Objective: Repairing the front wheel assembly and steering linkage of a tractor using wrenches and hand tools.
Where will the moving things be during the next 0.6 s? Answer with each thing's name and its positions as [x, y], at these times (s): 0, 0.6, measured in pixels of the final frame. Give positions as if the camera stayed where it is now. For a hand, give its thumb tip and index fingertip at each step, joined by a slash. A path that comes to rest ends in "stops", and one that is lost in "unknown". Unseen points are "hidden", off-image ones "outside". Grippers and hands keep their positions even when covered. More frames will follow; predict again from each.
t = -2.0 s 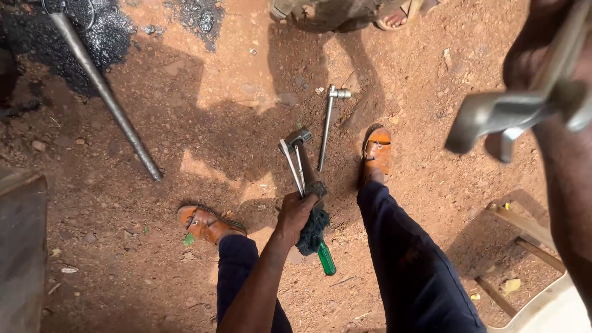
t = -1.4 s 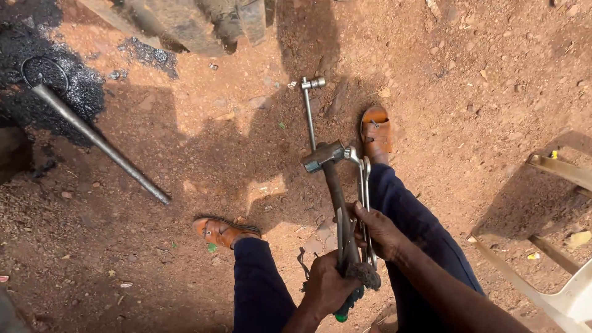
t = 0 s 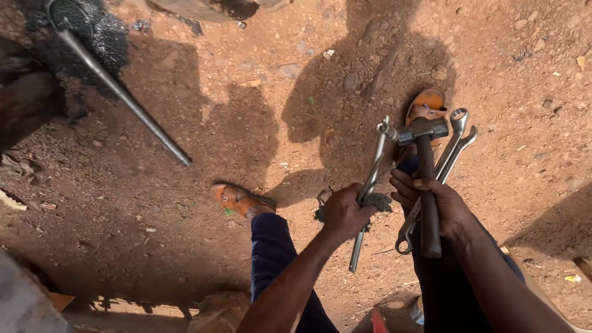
hammer with dark handle: [426, 180] [381, 215]
sliding-bar socket wrench: [370, 185] [376, 266]
long ring spanner: [433, 180] [384, 229]
open-ended spanner: [447, 171] [399, 198]
dark blue-green rag: [356, 205] [317, 310]
left hand: [375, 206]/[367, 201] [331, 295]/[333, 275]
right hand: [417, 188]/[408, 179] [375, 211]/[366, 209]

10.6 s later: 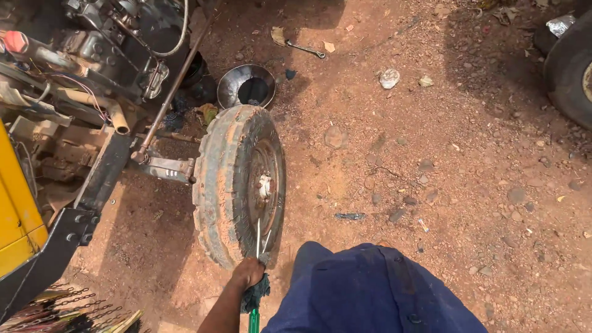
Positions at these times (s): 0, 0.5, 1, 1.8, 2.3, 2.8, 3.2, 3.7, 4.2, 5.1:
hammer with dark handle: hidden hidden hidden hidden hidden hidden [284, 31] [276, 41] [232, 49] [97, 118]
sliding-bar socket wrench: hidden hidden hidden hidden hidden hidden hidden hidden [231, 63] [114, 113]
long ring spanner: hidden hidden hidden hidden hidden [310, 31] [274, 27] [267, 36] [217, 39] [72, 105]
pair of screwdrivers, one green-handled: [256, 277] [284, 204] [260, 150] [296, 159] [293, 147] [318, 153] [333, 141] [302, 146] [256, 173] [256, 165]
dark blue-green rag: [255, 292] [284, 224] [266, 170] [304, 167] [301, 152] [341, 142] [346, 128] [313, 135] [264, 166] [263, 156]
left hand: [264, 266]/[262, 269] [285, 197]/[282, 201] [263, 148]/[263, 152] [293, 149]/[293, 157] [292, 138]/[293, 148] [322, 144]/[327, 153] [336, 131]/[343, 139] [291, 144]/[301, 153] [242, 168]/[253, 182] [243, 162]/[250, 174]

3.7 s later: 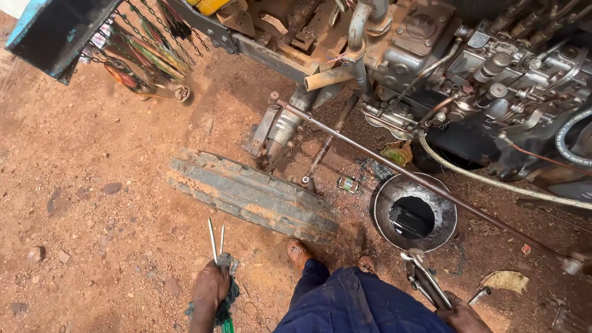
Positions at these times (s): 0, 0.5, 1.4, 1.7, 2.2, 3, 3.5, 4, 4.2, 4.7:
hammer with dark handle: [429, 287] [380, 235] [313, 51] [310, 44] [308, 60] [304, 50] stops
sliding-bar socket wrench: hidden [365, 224] [311, 69] [306, 58] [304, 67] [293, 68] stops
long ring spanner: [430, 280] [385, 228] [322, 37] [318, 24] [323, 41] [318, 56] stops
open-ended spanner: hidden hidden [328, 30] [324, 19] [331, 34] [321, 69] [321, 66] [322, 67] [323, 65] [321, 59]
pair of screwdrivers, one green-handled: [219, 276] [212, 214] [223, 217] [225, 219] [216, 199] [224, 220] stops
dark blue-green rag: [225, 294] [216, 225] [227, 228] [231, 231] [230, 223] [229, 233] stops
left hand: [225, 265]/[217, 271] [222, 201]/[210, 207] [231, 203]/[221, 205] [233, 207]/[223, 208] [230, 199]/[219, 205] [233, 205]/[222, 209] stops
right hand: [437, 311]/[439, 298] [379, 256]/[388, 241] [310, 58]/[317, 55] [307, 38]/[310, 43] [314, 38]/[311, 44] [317, 59]/[318, 60] [312, 66]/[315, 68] stops

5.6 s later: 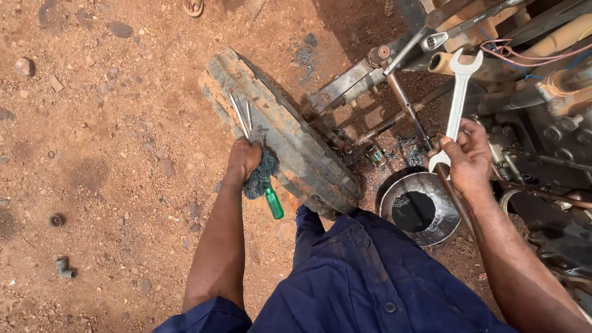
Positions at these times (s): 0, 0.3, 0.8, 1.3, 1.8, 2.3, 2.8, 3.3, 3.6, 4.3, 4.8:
open-ended spanner: [456, 111] [400, 157] [405, 205] [408, 233] [386, 262] [399, 257] [414, 233] [389, 181] [377, 167] [372, 158] [369, 157]
pair of screwdrivers, one green-handled: [255, 155] [264, 135] [339, 66] outside outside hidden hidden hidden hidden hidden outside
dark blue-green rag: [261, 174] [268, 157] [320, 88] [393, 3] outside outside outside [268, 118] [264, 119] [264, 118] [260, 121]
left hand: [259, 146]/[250, 147] [268, 119]/[269, 117] [346, 54]/[348, 49] outside outside outside outside [299, 125]/[306, 102] [301, 130]/[305, 102] [300, 137]/[304, 106] [298, 135]/[299, 104]
right hand: [442, 139]/[452, 122] [408, 191]/[407, 175] [407, 233]/[407, 222] [408, 259]/[409, 253] [385, 287]/[388, 279] [397, 283]/[400, 276] [421, 256]/[419, 245] [397, 203]/[397, 198] [387, 185]/[388, 179] [379, 181]/[380, 174] [378, 177]/[382, 169]

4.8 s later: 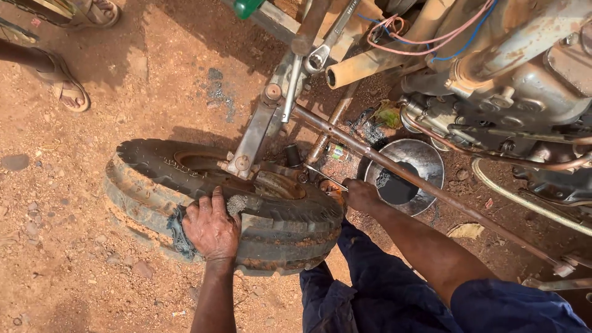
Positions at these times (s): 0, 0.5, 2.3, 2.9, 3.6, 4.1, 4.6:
long ring spanner: [338, 28] [338, 28] hidden hidden hidden [414, 309] [419, 289]
open-ended spanner: [327, 178] [334, 188] stops
dark blue-green rag: [182, 231] [182, 232] [211, 283] hidden hidden hidden [260, 324]
left hand: [236, 216]/[217, 187] [236, 217]/[218, 189] [231, 251]/[219, 227] unknown
right hand: [345, 194]/[346, 183] [330, 147]/[337, 125] unknown

